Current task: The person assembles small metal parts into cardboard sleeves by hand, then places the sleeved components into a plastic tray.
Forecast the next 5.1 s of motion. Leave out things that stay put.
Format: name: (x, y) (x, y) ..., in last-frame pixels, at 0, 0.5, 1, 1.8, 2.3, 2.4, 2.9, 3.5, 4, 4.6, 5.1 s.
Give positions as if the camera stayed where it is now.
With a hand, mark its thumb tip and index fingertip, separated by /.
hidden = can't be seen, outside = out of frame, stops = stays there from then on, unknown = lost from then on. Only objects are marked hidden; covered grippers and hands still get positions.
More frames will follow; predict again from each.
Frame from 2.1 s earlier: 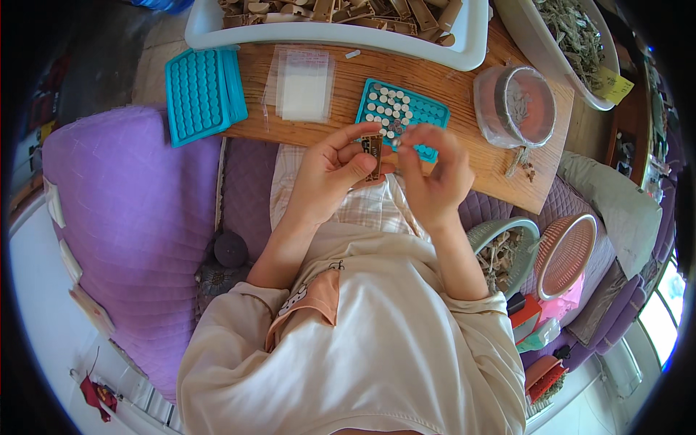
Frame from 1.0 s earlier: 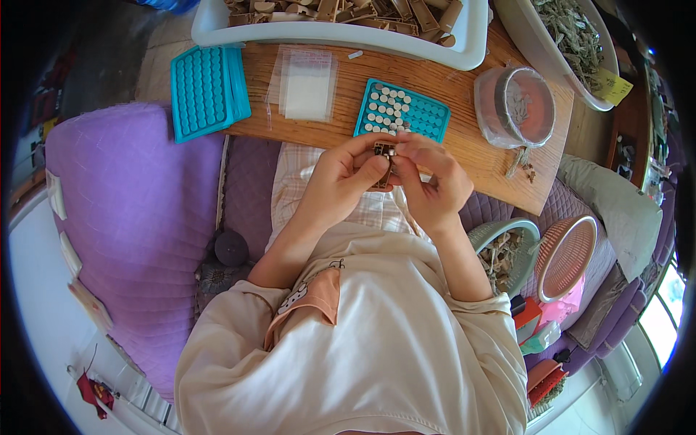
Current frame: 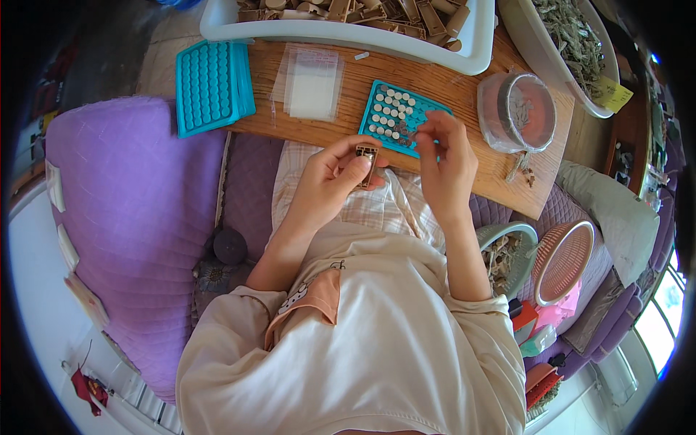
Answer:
brown plastic battery housing half: (364, 165) (381, 173) (388, 185) (371, 137) (391, 133) (396, 137) (402, 135) (410, 164) (380, 132) (371, 134) (414, 142)
brown plastic cover half: hidden hidden hidden (469, 37) (446, 138) (442, 138) (415, 138) (419, 165) (385, 132) (375, 133) (417, 140)
left hand: (366, 158)/(376, 144) (384, 171)/(395, 154) (389, 191)/(398, 175) (360, 125)/(374, 102) (388, 143)/(391, 100) (397, 150)/(399, 105) (416, 155)/(411, 115) (422, 181)/(423, 149) (353, 123)/(393, 112) (340, 114)/(389, 111) (390, 126)/(413, 108)
right hand: (420, 136)/(425, 122) (395, 168)/(402, 163) (405, 170)/(400, 144) (460, 50)/(460, 35) (429, 163)/(434, 133) (423, 162)/(434, 135) (410, 164)/(422, 145) (383, 179)/(393, 166) (437, 162)/(443, 149) (508, 107)/(504, 93) (527, 112)/(527, 104)

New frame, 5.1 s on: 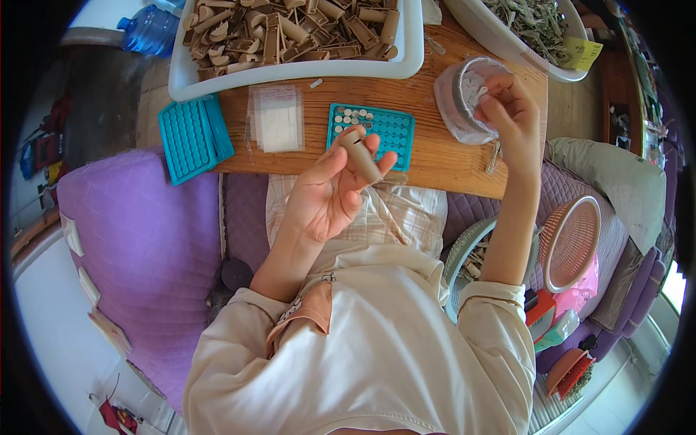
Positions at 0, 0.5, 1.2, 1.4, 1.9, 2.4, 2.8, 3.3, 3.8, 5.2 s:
brown plastic battery housing half: (361, 158) (374, 163) (380, 163) (382, 163) (362, 126) (370, 151) (396, 172) (522, 241) hidden hidden
brown plastic cover half: (363, 156) (375, 163) (382, 163) (384, 163) (364, 124) (372, 147) (398, 170) (524, 239) hidden hidden
left hand: (334, 149)/(354, 127) (347, 143)/(383, 141) (368, 145)/(389, 142) (373, 147)/(390, 144) (339, 123)/(351, 113) (340, 135)/(358, 133) (377, 156)/(379, 160) (330, 40)/(330, 37) (341, 43)/(351, 29) (298, 100)/(330, 86)
right hand: (479, 97)/(477, 89) (399, 142)/(401, 130) (399, 149)/(400, 142) (400, 148)/(402, 141) (429, 116)/(422, 108) (366, 174)/(399, 153) (390, 178)/(428, 179) (538, 245)/(528, 231) (557, 197)/(572, 173) outside

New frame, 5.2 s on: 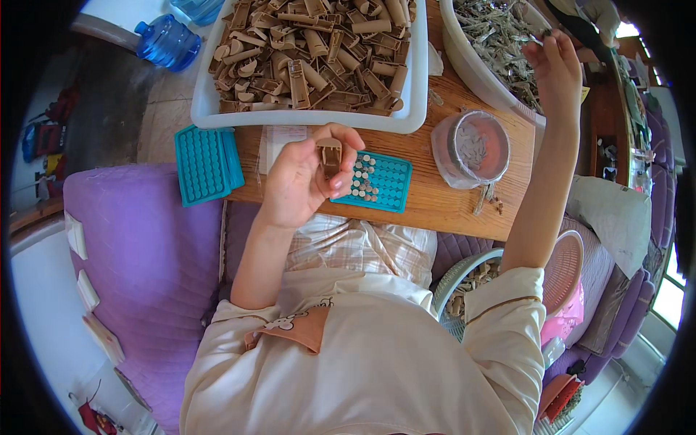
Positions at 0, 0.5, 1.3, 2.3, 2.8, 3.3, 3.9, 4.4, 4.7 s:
brown plastic battery housing half: (329, 157) (374, 170) (383, 191) (354, 179) (355, 176) (357, 178) (359, 188) (319, 187) (323, 195)
LED module with wire bundle: (537, 43) (540, 105) (395, 197) (352, 172) (353, 170) (356, 174) (357, 182) (319, 180) (323, 188)
left hand: (322, 150)/(349, 139) (364, 166)/(387, 148) (386, 216)/(391, 165) (339, 171)/(363, 152) (342, 169)/(361, 149) (352, 176)/(360, 151) (354, 187)/(358, 161) (318, 183)/(320, 160) (320, 193)/(325, 168)
right hand: (544, 37)/(541, 30) (547, 113)/(545, 99) (397, 207)/(411, 202) (374, 207)/(389, 183) (376, 201)/(389, 180) (380, 195)/(387, 163) (366, 187)/(362, 167) (385, 178)/(387, 160) (379, 190)/(377, 179)

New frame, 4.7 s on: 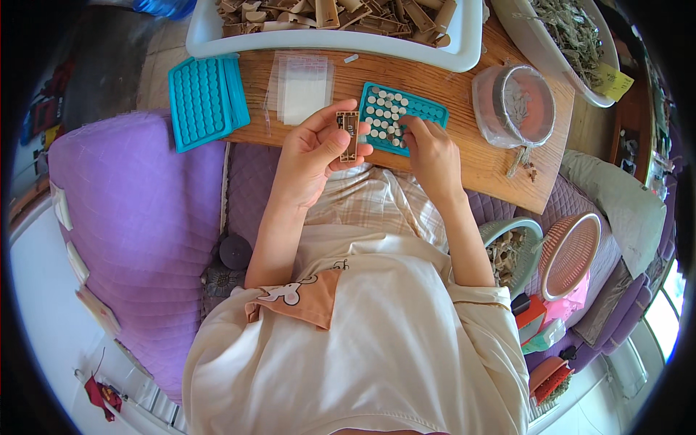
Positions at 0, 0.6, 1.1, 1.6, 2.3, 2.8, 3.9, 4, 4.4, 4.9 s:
brown plastic battery housing half: (347, 136) (367, 154) (369, 146) (375, 151) (361, 149) (375, 148) (341, 160) (341, 159) (349, 127) (364, 117)
LED module with wire bundle: (347, 127) (370, 143) (370, 137) (375, 142) (362, 137) (375, 143) (344, 148) (344, 146) (349, 117) (372, 135)
brown plastic cover half: hidden hidden hidden hidden hidden hidden hidden hidden outside (386, 114)
left hand: (344, 132)/(350, 104) (367, 145)/(381, 130) (370, 137)/(382, 123) (379, 148)/(389, 132) (364, 137)/(373, 128) (380, 156)/(384, 130) (343, 151)/(355, 132) (343, 150)/(354, 129) (335, 115)/(352, 94) (365, 125)/(366, 82)
right hand: (409, 136)/(407, 123) (395, 145)/(396, 138) (411, 146)/(412, 135) (392, 150)/(394, 147) (409, 106)/(407, 97) (389, 146)/(397, 138) outside outside (443, 9)/outside (408, 132)/(401, 111)

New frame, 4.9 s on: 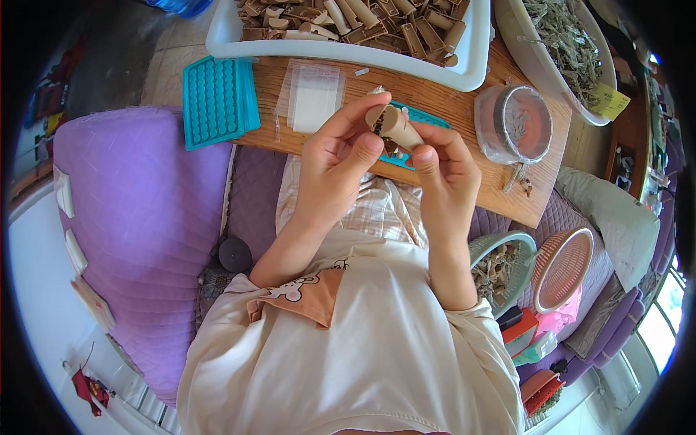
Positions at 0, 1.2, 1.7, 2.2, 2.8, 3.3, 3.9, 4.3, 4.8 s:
brown plastic battery housing half: (381, 128) (412, 150) (355, 124) (393, 138) (415, 155) (421, 160) (428, 168) (452, 201) (506, 259)
LED module with wire bundle: (387, 146) (396, 110) hidden hidden hidden hidden hidden hidden hidden
brown plastic cover half: (400, 127) (422, 151) (358, 124) (395, 137) (416, 155) (422, 161) (429, 168) (454, 201) (507, 259)
left hand: (382, 136)/(383, 95) (422, 173)/(427, 138) (330, 113)/(367, 101) (377, 121)/(406, 113) (396, 133)/(426, 129) (406, 136)/(432, 141) (419, 144)/(438, 151) (456, 178)/(468, 189) (371, 22)/(386, 13)
right hand: (420, 145)/(414, 125) (388, 168)/(402, 147) (519, 123)/(520, 113) (528, 116)/(528, 108) (449, 142)/(452, 134) (447, 142)/(446, 134) (447, 160)/(450, 154) (469, 203)/(470, 183) (523, 253)/(521, 242)

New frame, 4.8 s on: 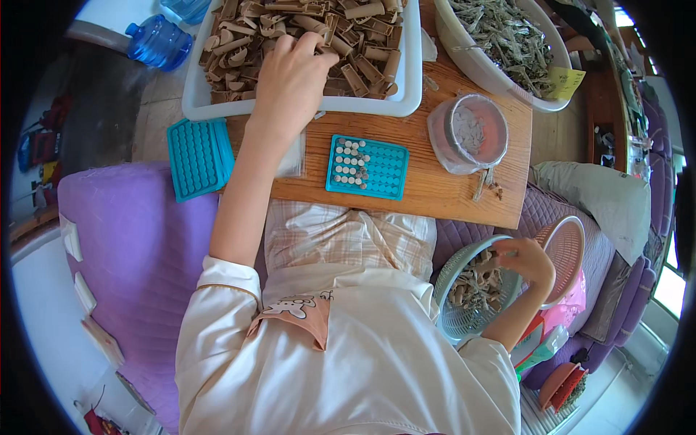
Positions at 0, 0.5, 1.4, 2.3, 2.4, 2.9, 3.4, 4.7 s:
brown plastic battery housing half: hidden hidden (333, 71) (373, 161) (368, 168) (354, 172) (349, 167) (339, 172)
LED module with wire bundle: hidden hidden (550, 41) (425, 143) (415, 157) (395, 172) (385, 177) (354, 214)
left hand: (317, 70)/(329, 58) (323, 70)/(327, 67) (342, 60)/(343, 52) (413, 176)/(412, 125) (412, 183)/(413, 136) (389, 177)/(384, 162) (329, 147)/(367, 133) (316, 166)/(338, 143)
right hand: (505, 255)/(501, 245) (513, 64)/(516, 64) (563, 34)/(564, 31) (427, 152)/(426, 117) (419, 161)/(420, 128) (399, 177)/(401, 157) (386, 188)/(398, 173) (366, 199)/(374, 161)

